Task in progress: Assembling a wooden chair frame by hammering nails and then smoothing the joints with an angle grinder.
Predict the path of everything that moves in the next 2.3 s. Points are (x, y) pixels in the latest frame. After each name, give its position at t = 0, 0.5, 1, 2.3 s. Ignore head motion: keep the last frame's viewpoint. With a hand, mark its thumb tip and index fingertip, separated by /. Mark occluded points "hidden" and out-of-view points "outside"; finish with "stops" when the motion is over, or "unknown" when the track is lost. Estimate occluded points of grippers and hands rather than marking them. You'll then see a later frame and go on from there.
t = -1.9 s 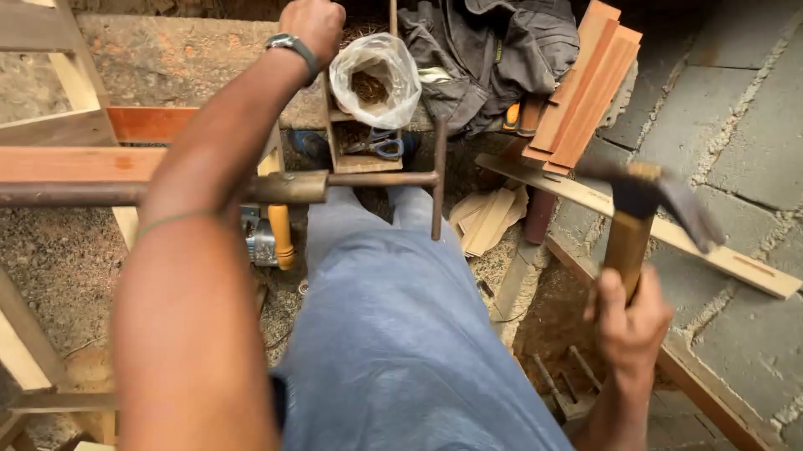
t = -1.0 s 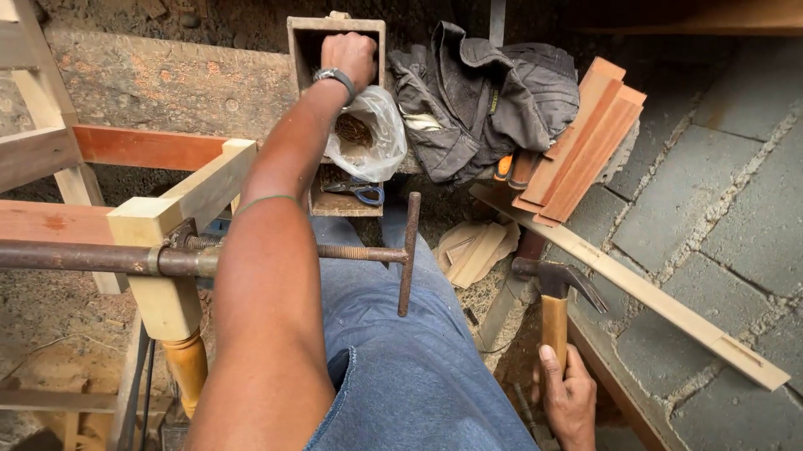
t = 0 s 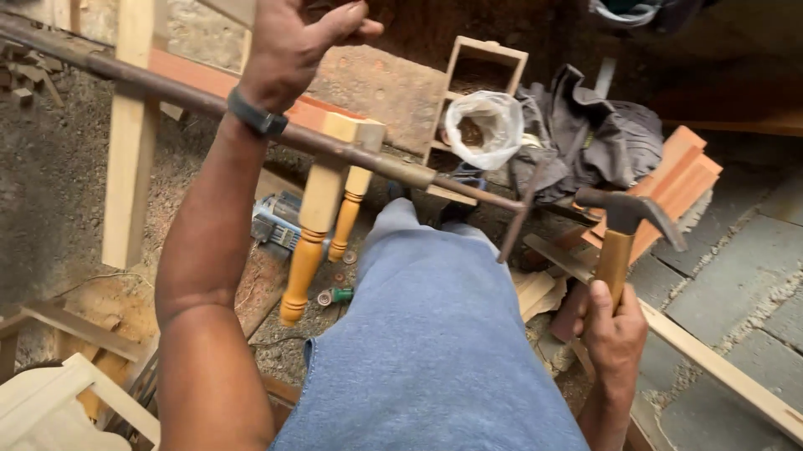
claw hammer with wooden handle: (616, 251) (467, 208) (411, 214) (374, 194)
small metal nail: (432, 81) (307, 122) (325, 124) (323, 127)
left hand: (363, 5)/(364, 3) (301, 122)/(304, 116) (323, 123)/(322, 118) (323, 125)/(312, 122)
right hand: (599, 281)/(592, 299) (453, 246)/(459, 264) (397, 249)/(407, 265) (363, 223)/(389, 226)

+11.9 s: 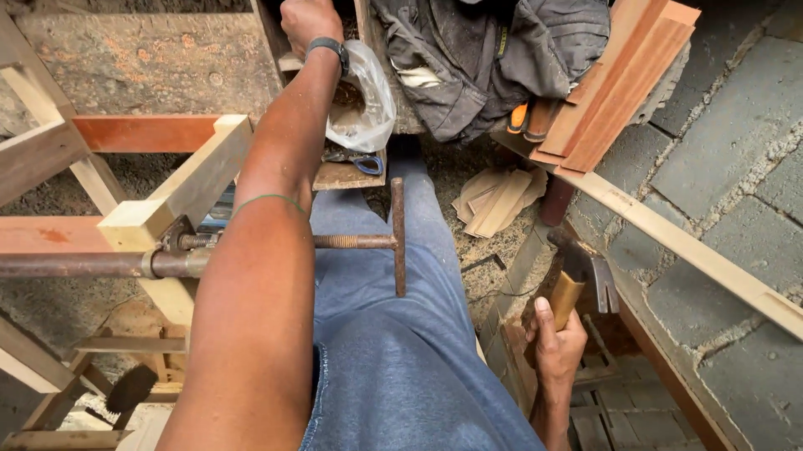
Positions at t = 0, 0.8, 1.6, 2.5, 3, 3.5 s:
claw hammer with wooden handle: (568, 291) (510, 274) (511, 339) (289, 378) (261, 381) (246, 358)
left hand: outside/(315, 9) outside outside (126, 287)/(102, 291) (130, 289)/(109, 292) (139, 282)/(114, 288)
right hand: (540, 300)/(539, 318) (491, 289)/(496, 302) (477, 344)/(486, 346) (281, 397)/(302, 393) (254, 404)/(276, 396) (266, 361)/(236, 389)

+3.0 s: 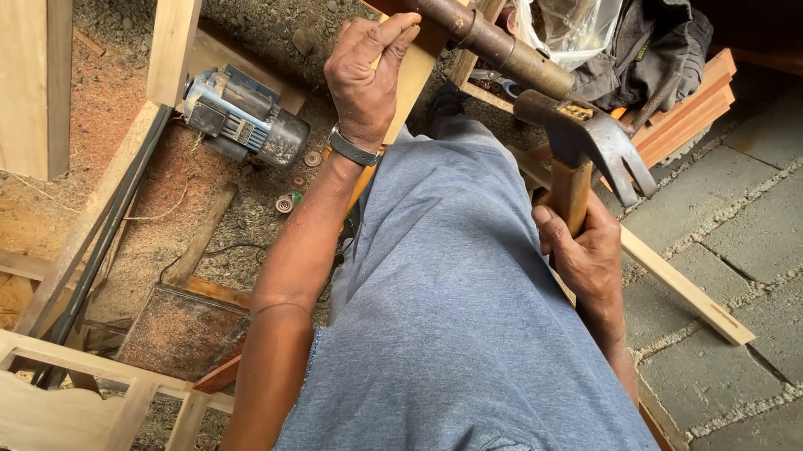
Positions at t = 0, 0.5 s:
claw hammer with wooden handle: (571, 178) (529, 159)
right hand: (535, 208)/(542, 213) (515, 183)/(508, 190)

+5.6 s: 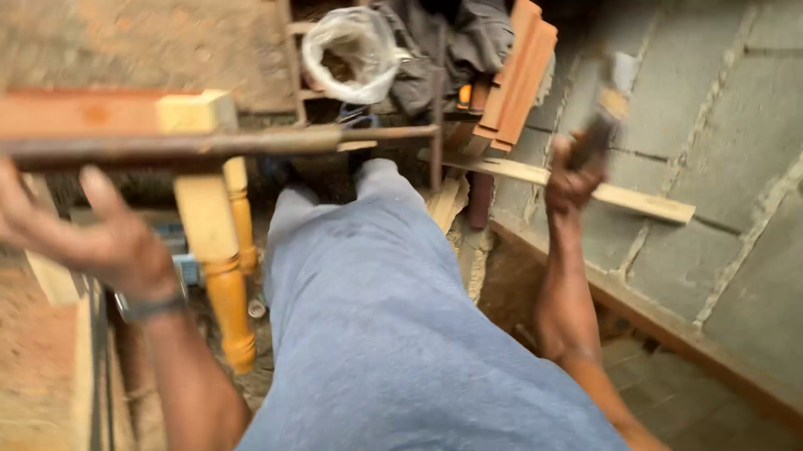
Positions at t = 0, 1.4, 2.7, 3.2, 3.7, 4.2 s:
claw hammer with wooden handle: (596, 132) (477, 70) stops
long metal pipe clamp with T-handle: (176, 150) (170, 138) (225, 121) (152, 140) (133, 143) (81, 148)
left hand: (82, 163)/(11, 169) (440, 142)/(431, 151) (418, 123)/(397, 91) outside outside outside
right hand: (560, 141)/(567, 137) (409, 80)/(434, 75) (427, 157)/(436, 157) (455, 105)/(444, 140) (476, 80)/(463, 54) (528, 138)/(523, 128)

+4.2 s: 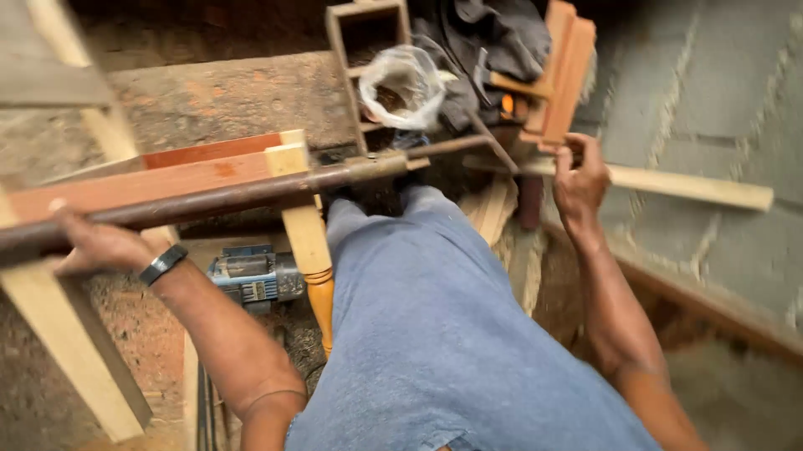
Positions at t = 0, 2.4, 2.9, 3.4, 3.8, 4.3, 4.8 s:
claw hammer with wooden handle: (508, 84) (508, 84) (508, 84) (508, 84) (508, 84) (483, 83) (495, 83)
long metal pipe clamp with T-handle: (188, 205) (713, 261) (703, 238) (694, 217) (687, 201) stops
left hand: (61, 204)/(54, 245) (633, 246)/(635, 231) (541, 190)/(532, 165) (401, 240)/(381, 228) (393, 243)/(385, 230) (332, 302)/(310, 301) (321, 276)/(292, 287)
right hand: (562, 158)/(556, 149) outside/(771, 278) unknown

